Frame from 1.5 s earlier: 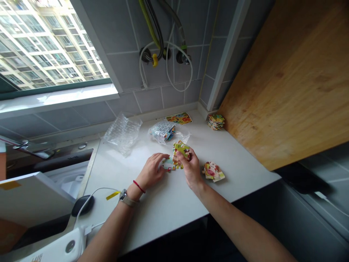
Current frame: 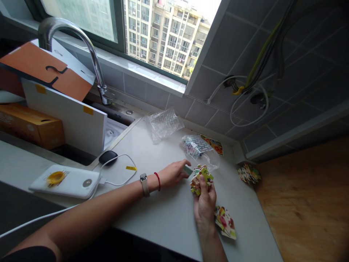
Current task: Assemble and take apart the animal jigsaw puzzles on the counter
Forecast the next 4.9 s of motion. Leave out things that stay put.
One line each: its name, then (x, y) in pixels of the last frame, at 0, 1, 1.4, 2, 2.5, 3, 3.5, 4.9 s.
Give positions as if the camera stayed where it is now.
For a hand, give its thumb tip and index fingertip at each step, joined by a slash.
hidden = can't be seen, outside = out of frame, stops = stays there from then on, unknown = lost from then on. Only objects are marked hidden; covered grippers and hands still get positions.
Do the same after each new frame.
stack of green and yellow puzzle pieces: (202, 179) (187, 181) (191, 185) (187, 184) (203, 143) (183, 117) (163, 128) (135, 142)
large clear plastic bag: (165, 124) (165, 124) (165, 124) (165, 124) (165, 124) (165, 124) (148, 135) (140, 137)
left hand: (186, 175)/(190, 167) (190, 169)/(194, 171) (193, 174)/(197, 174) (192, 168)/(196, 174) (190, 168)/(191, 170) (190, 177)/(194, 179) (190, 179)/(195, 180) (190, 175)/(192, 179)
right hand: (200, 175)/(201, 173) (177, 182)/(188, 170) (178, 183)/(188, 172) (176, 184)/(185, 174) (189, 147)/(207, 133) (175, 110)/(182, 111) (157, 127)/(158, 125) (232, 233)/(217, 203)

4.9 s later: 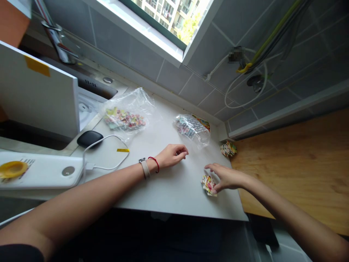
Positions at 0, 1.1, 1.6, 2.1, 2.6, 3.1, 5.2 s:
stack of pink and white puzzle pieces: (209, 185) hidden (165, 100) hidden hidden hidden hidden
left hand: (186, 154)/(187, 156) (186, 150)/(187, 152) (185, 152)/(187, 153) (185, 152)/(188, 154) (187, 154)/(186, 156) (188, 163)/(184, 162) (196, 157)/(198, 155)

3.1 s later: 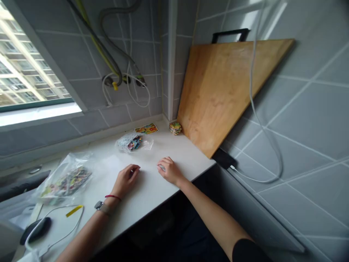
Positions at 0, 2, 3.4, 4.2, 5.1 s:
left hand: (139, 169)/(140, 170) (145, 159)/(145, 157) (147, 164)/(149, 165) (149, 169)/(148, 170) (141, 185)/(135, 179)
right hand: (158, 167)/(155, 167) (143, 151)/(139, 151) (142, 152)/(140, 154) (124, 186)/(116, 182) (117, 208)/(103, 199)

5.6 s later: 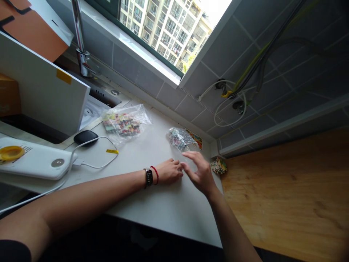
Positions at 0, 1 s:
plastic bag of blue puzzle pieces: (182, 140) (182, 127)
right hand: (182, 163)/(180, 155) (188, 127)/(186, 127)

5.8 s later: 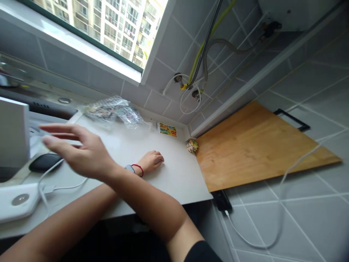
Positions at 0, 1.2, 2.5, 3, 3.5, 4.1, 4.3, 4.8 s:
tall stack of multicolored puzzle pieces: (192, 146) (192, 146) hidden (189, 147) (196, 149) (184, 148) (172, 152) (154, 155)
green and teal puzzle piece: hidden hidden hidden hidden hidden (189, 145) (176, 148) (157, 152)

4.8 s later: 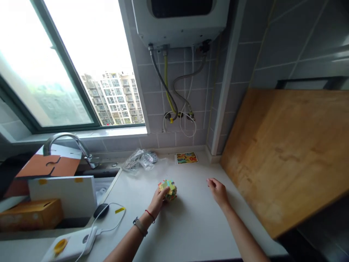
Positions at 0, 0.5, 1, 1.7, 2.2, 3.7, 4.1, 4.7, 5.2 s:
tall stack of multicolored puzzle pieces: (169, 190) (166, 188) (168, 182) (168, 182) (169, 184) (175, 184) (203, 166) (211, 168) (207, 167)
green and teal puzzle piece: (168, 186) (168, 185) (170, 182) (166, 179) (159, 178) (168, 182) (169, 182) (172, 187) (172, 188)
right hand: (207, 178)/(207, 184) (173, 182)/(172, 179) (170, 191)/(171, 174) (170, 184)/(170, 178) (169, 188)/(173, 176) (172, 193)/(173, 176) (201, 163)/(207, 161) (210, 160)/(215, 160) (176, 188)/(175, 182)

